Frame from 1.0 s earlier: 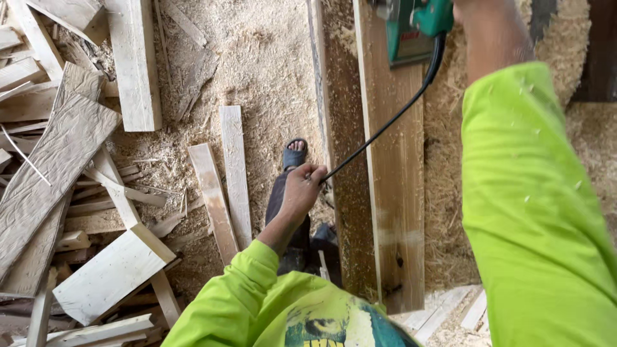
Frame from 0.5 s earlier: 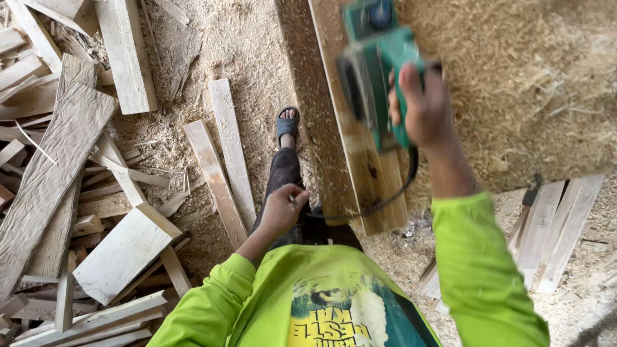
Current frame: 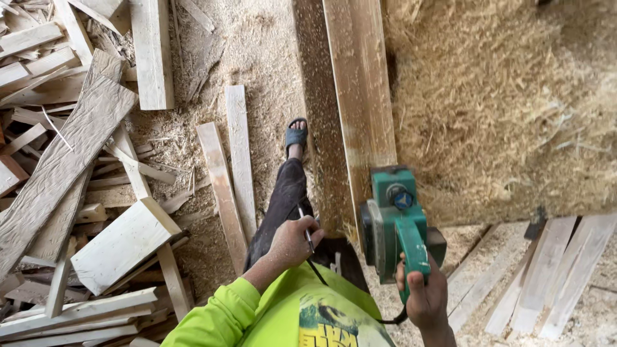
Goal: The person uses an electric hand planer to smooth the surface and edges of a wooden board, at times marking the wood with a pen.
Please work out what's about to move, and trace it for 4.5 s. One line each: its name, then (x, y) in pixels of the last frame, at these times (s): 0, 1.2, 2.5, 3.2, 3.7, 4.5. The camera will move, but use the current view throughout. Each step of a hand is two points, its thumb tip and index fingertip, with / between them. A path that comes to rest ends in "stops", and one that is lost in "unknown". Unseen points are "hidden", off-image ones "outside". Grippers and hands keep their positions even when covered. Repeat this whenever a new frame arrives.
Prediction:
green electric hand planer: (398, 227) hidden outside (369, 95) outside (466, 250)
long wooden board: (361, 96) (361, 96) (361, 96) (361, 96) (353, 107) (325, 115)
pen: (306, 229) (263, 144) (285, 93) (282, 199) (361, 191) hidden
black power cord: (323, 280) (354, 108) (360, 55) (342, 234) (374, 270) (441, 344)
left hand: (321, 231)/(315, 230) (276, 130)/(279, 138) (298, 82)/(302, 91) (299, 188)/(298, 199) (407, 201)/(345, 168) (348, 215)/(350, 186)

